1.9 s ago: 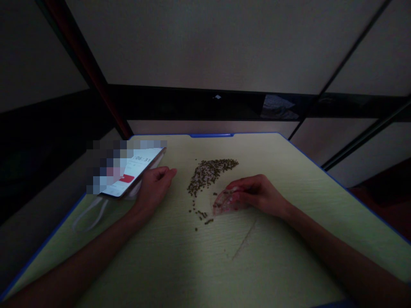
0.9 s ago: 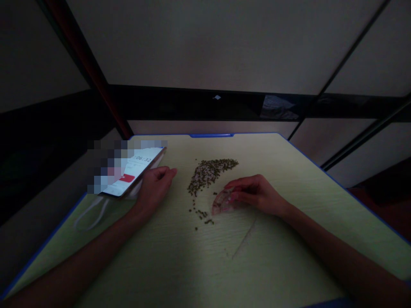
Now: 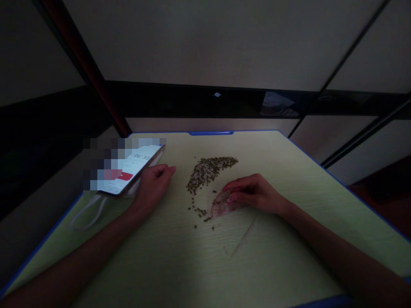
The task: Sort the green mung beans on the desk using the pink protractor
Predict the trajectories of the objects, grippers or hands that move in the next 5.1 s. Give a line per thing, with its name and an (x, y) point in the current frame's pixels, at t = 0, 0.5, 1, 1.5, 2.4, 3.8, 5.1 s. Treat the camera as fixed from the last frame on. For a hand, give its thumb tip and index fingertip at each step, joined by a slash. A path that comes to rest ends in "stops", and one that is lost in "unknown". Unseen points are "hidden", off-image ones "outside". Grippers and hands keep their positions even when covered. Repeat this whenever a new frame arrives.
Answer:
pink transparent protractor: (223, 204) (221, 206) (228, 215) (223, 210) (230, 216) (221, 213) (223, 205)
right hand: (230, 200)/(222, 193) (227, 202)/(217, 194) (233, 208)/(224, 207) (228, 203)/(219, 198) (234, 209)/(225, 206) (228, 208)/(219, 202) (228, 200)/(220, 195)

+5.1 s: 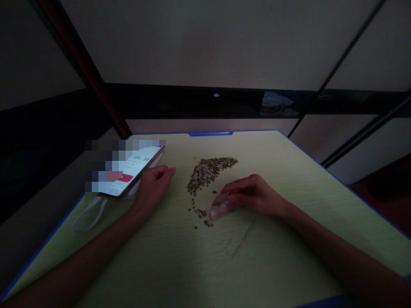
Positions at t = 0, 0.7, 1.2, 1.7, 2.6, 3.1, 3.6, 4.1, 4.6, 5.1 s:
pink transparent protractor: (223, 205) (221, 210) (224, 221) (226, 202) (221, 204) (220, 202) (222, 202) (226, 203) (234, 199) (242, 182)
right hand: (228, 201)/(220, 196) (228, 204)/(218, 200) (229, 214)/(219, 211) (232, 198)/(225, 193) (227, 201)/(219, 198) (226, 199)/(220, 195) (229, 200)/(230, 201) (228, 200)/(234, 199) (235, 194)/(243, 193) (242, 177)/(245, 174)

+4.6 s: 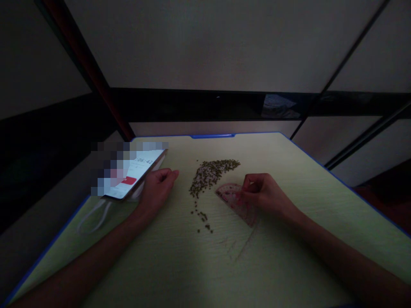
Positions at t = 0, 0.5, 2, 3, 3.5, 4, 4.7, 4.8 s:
pink transparent protractor: (237, 202) (246, 184) (239, 191) (230, 210) (224, 195) (216, 208) (220, 212) (221, 212)
right hand: (238, 197)/(246, 196) (245, 180)/(249, 177) (245, 188)/(245, 190) (238, 206)/(233, 207) (232, 189)/(223, 184) (223, 202)/(215, 201) (225, 204)/(217, 206) (226, 205)/(219, 208)

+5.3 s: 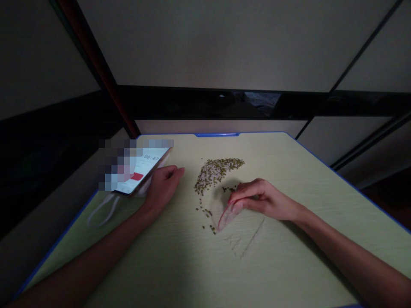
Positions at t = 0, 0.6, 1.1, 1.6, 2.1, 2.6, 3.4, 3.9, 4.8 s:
pink transparent protractor: (230, 214) (226, 213) (228, 218) (233, 236) (226, 203) (224, 202) (228, 210) (237, 236) (240, 252)
small bunch of white rice grains: (245, 242) (245, 242) (245, 242) (246, 247) (246, 244) (246, 244) (246, 244) (246, 244) (246, 251)
right hand: (235, 206)/(227, 209) (232, 205)/(225, 208) (234, 209)/(226, 213) (235, 223)/(226, 228) (233, 200)/(226, 195) (230, 198)/(222, 195) (233, 204)/(225, 204) (239, 225)/(232, 228) (238, 240)/(230, 242)

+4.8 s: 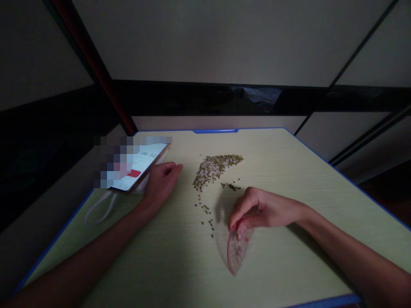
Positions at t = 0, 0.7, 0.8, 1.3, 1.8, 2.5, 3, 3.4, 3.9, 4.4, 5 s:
pink transparent protractor: (239, 246) (257, 200) (257, 202) (257, 235) (256, 238) (210, 240) (217, 255) (220, 254) (229, 248) (233, 242) (232, 230)
small bunch of white rice grains: (245, 246) (253, 246) (253, 246) (254, 256) (263, 269) stops
small cluster of green mung beans: (207, 216) (207, 216) (207, 216) (207, 216) (207, 216) (206, 216) (212, 222) (215, 227) (223, 226) (228, 224) (228, 215)
right hand: (236, 235)/(228, 237) (257, 200)/(260, 196) (256, 201)/(263, 199) (253, 230)/(259, 226) (259, 235)/(262, 227) (217, 240)/(215, 227) (228, 260)/(226, 266) (227, 258)/(230, 257) (234, 254)/(236, 248) (236, 246)/(238, 242) (234, 233)/(239, 231)

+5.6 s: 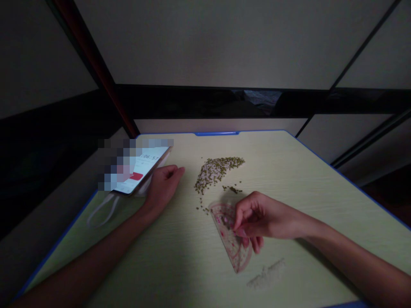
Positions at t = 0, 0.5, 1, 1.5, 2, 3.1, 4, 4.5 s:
pink transparent protractor: (232, 235) (238, 225) (254, 202) (254, 201) (233, 202) (192, 195) (196, 210) (207, 222)
small cluster of green mung beans: (227, 221) (234, 214) (237, 203) stops
right hand: (236, 240)/(239, 237) (241, 227)/(242, 225) (257, 195)/(251, 192) (255, 191)/(246, 189) (231, 199)/(221, 188) (199, 190)/(189, 195) (199, 204)/(187, 203) (209, 216)/(198, 216)

